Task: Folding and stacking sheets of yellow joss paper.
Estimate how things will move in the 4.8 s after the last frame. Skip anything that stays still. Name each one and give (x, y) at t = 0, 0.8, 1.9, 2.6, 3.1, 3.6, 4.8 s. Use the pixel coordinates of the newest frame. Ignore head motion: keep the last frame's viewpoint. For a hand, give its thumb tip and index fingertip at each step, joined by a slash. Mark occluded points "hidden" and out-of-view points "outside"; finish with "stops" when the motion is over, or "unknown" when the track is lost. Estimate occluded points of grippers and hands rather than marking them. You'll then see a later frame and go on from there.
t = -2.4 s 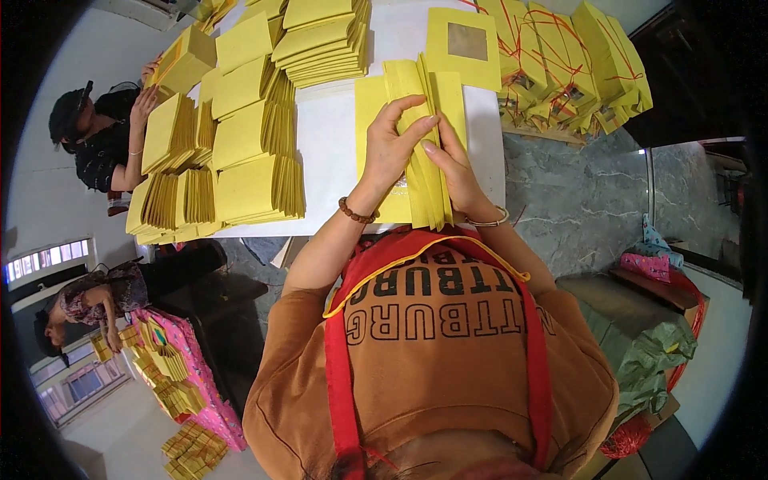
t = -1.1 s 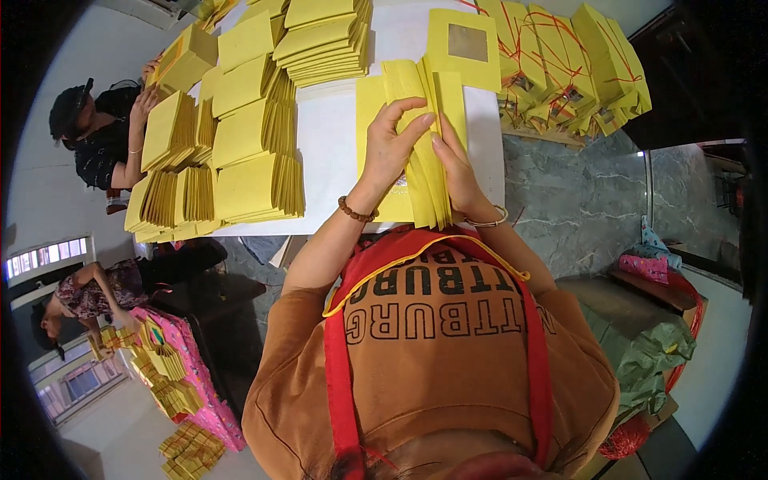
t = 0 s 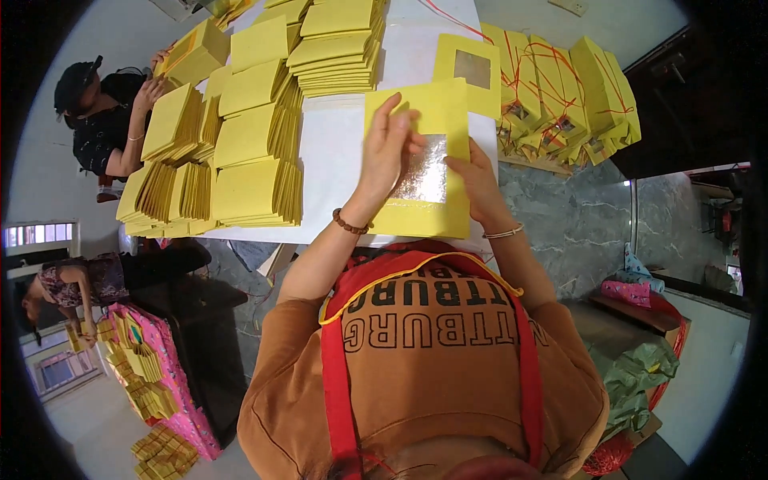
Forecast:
bundle of yellow joss paper sheets: (420, 162) (441, 119) (426, 187) (416, 184) (413, 172) (420, 168) (259, 194)
left hand: (399, 117)/(387, 94) (403, 143)/(405, 137) (386, 194)/(395, 180) (375, 192)/(374, 189) (376, 181)/(357, 154) (422, 176)/(420, 140) (266, 222)/(264, 210)
right hand: (448, 157)/(444, 133) (463, 156)/(459, 137) (483, 171)/(469, 161) (456, 190)/(455, 171) (455, 188)/(455, 172) (454, 183)/(455, 168) (495, 150)/(484, 139)

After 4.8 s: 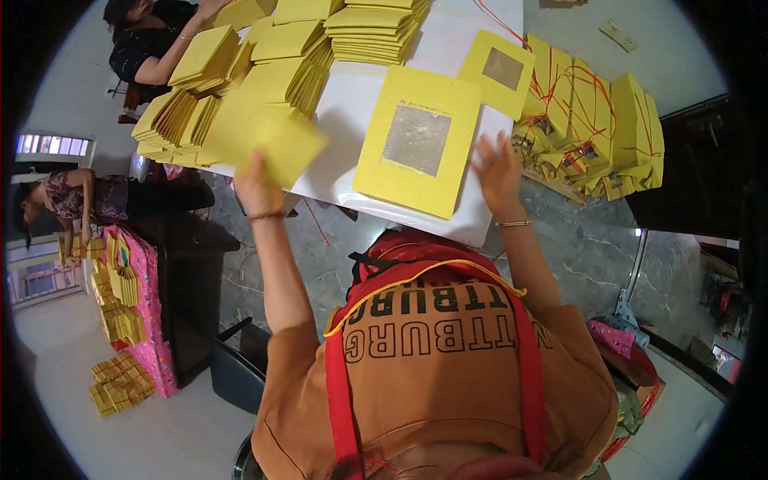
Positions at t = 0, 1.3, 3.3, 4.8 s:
bundle of yellow joss paper sheets: (266, 134) (314, 230) (351, 209) (367, 5)
left hand: (266, 162)/(267, 150) (314, 236)/(315, 226) (310, 228)/(304, 207) (330, 10)/outside
right hand: (505, 143)/(498, 132) (503, 128)/(457, 124) (380, 221)/(359, 209) (398, 9)/(408, 2)

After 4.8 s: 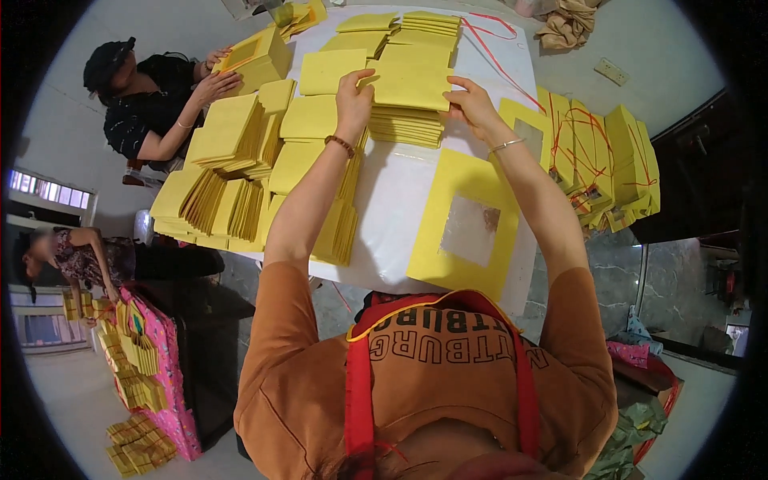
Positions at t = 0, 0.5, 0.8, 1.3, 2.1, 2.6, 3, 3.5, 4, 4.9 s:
tall stack of folded yellow joss paper: (407, 118) (407, 118) (407, 118) (412, 111) (416, 108) (417, 104) stops
left hand: (369, 87)/(371, 72) (377, 96)/(381, 93) (396, 112)/(399, 101) (390, 113)/(399, 98) (394, 123)/(408, 112) (393, 121)/(412, 120) (396, 128)/(413, 121) (389, 120)/(414, 120) (392, 129)/(411, 122) (387, 123)/(419, 127)
right hand: (443, 92)/(447, 80) (431, 107)/(437, 98) (432, 107)/(435, 102) (439, 120)/(427, 103) (442, 130)/(430, 101) (437, 126)/(446, 90) (436, 117)/(454, 97) (448, 104)/(459, 98) (439, 112)/(437, 114) (439, 132)/(432, 130)

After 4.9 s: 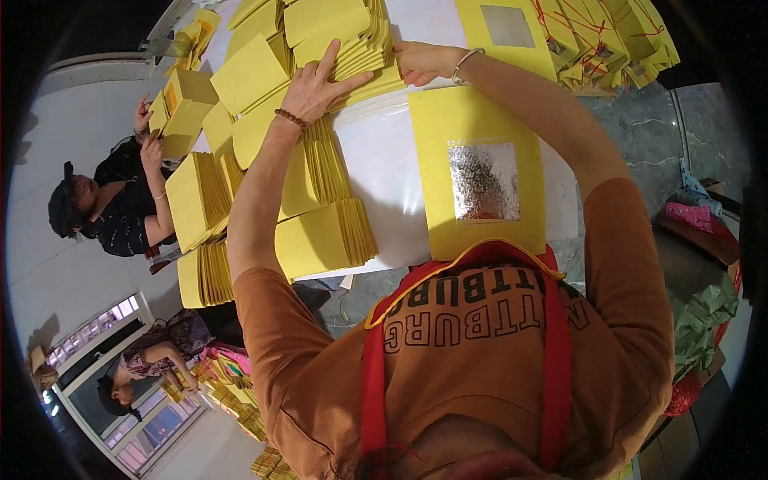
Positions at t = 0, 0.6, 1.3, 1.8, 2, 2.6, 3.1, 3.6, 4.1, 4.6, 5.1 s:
tall stack of folded yellow joss paper: (350, 52) (350, 51) (350, 48) (348, 53) (337, 61) (336, 61) (346, 68) (351, 68) (352, 68) (348, 68) (345, 67)
short stack of folded yellow joss paper: hidden hidden (374, 89) (374, 89) (370, 90) (368, 97) (358, 109) (364, 125) (361, 134) (366, 131) (365, 129)
left hand: (338, 85)/(373, 74) (339, 82)/(366, 64) (337, 81)/(324, 29) (342, 81)/(336, 41) (372, 112)/(380, 80) (385, 106)/(385, 78) (379, 112)/(375, 93) (387, 136)/(384, 117) (379, 144)/(378, 118) (381, 139)/(382, 114) (388, 140)/(386, 118)
right hand: (400, 64)/(392, 63) (383, 57)/(383, 58) (376, 17)/(370, 42) (357, 37)/(362, 45) (355, 35)/(358, 45) (361, 32)/(360, 42) (374, 45)/(369, 54) (380, 49)/(376, 58) (378, 52)/(374, 54) (368, 40)/(364, 49) (400, 73)/(415, 61)

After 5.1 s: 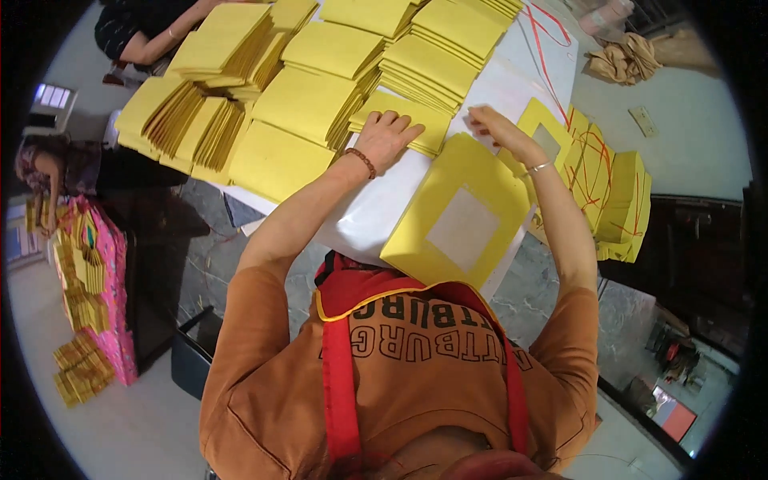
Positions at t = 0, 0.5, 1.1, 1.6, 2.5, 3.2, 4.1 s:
stack of flat joss paper with silver foil: (462, 226) (464, 230) (462, 234) (459, 232) (482, 249) (512, 286) (512, 286)
left hand: (405, 143)/(421, 128) (406, 147)/(422, 134) (402, 151)/(420, 133) (398, 146)/(420, 123) (442, 209)/(448, 202) (464, 222)/(474, 208) (510, 252)/(510, 237)
right hand: (464, 112)/(472, 114) (470, 141)/(454, 153) (528, 130)/(506, 128) (545, 247)/(533, 226) (495, 260)/(492, 249) (547, 292)/(536, 265) (496, 301)/(518, 272)

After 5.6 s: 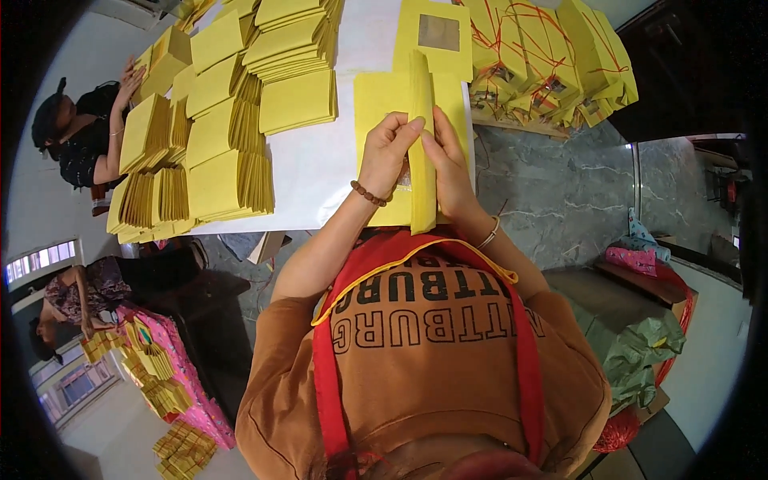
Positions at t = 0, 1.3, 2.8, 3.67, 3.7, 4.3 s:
left hand: (418, 120)/(424, 125) (433, 130)/(424, 114) (429, 135)/(421, 106) (428, 133)/(420, 106) (430, 133)/(421, 105) (407, 129)/(407, 110)
right hand: (430, 132)/(429, 111) (407, 169)/(431, 112) (405, 178)/(439, 111) stops

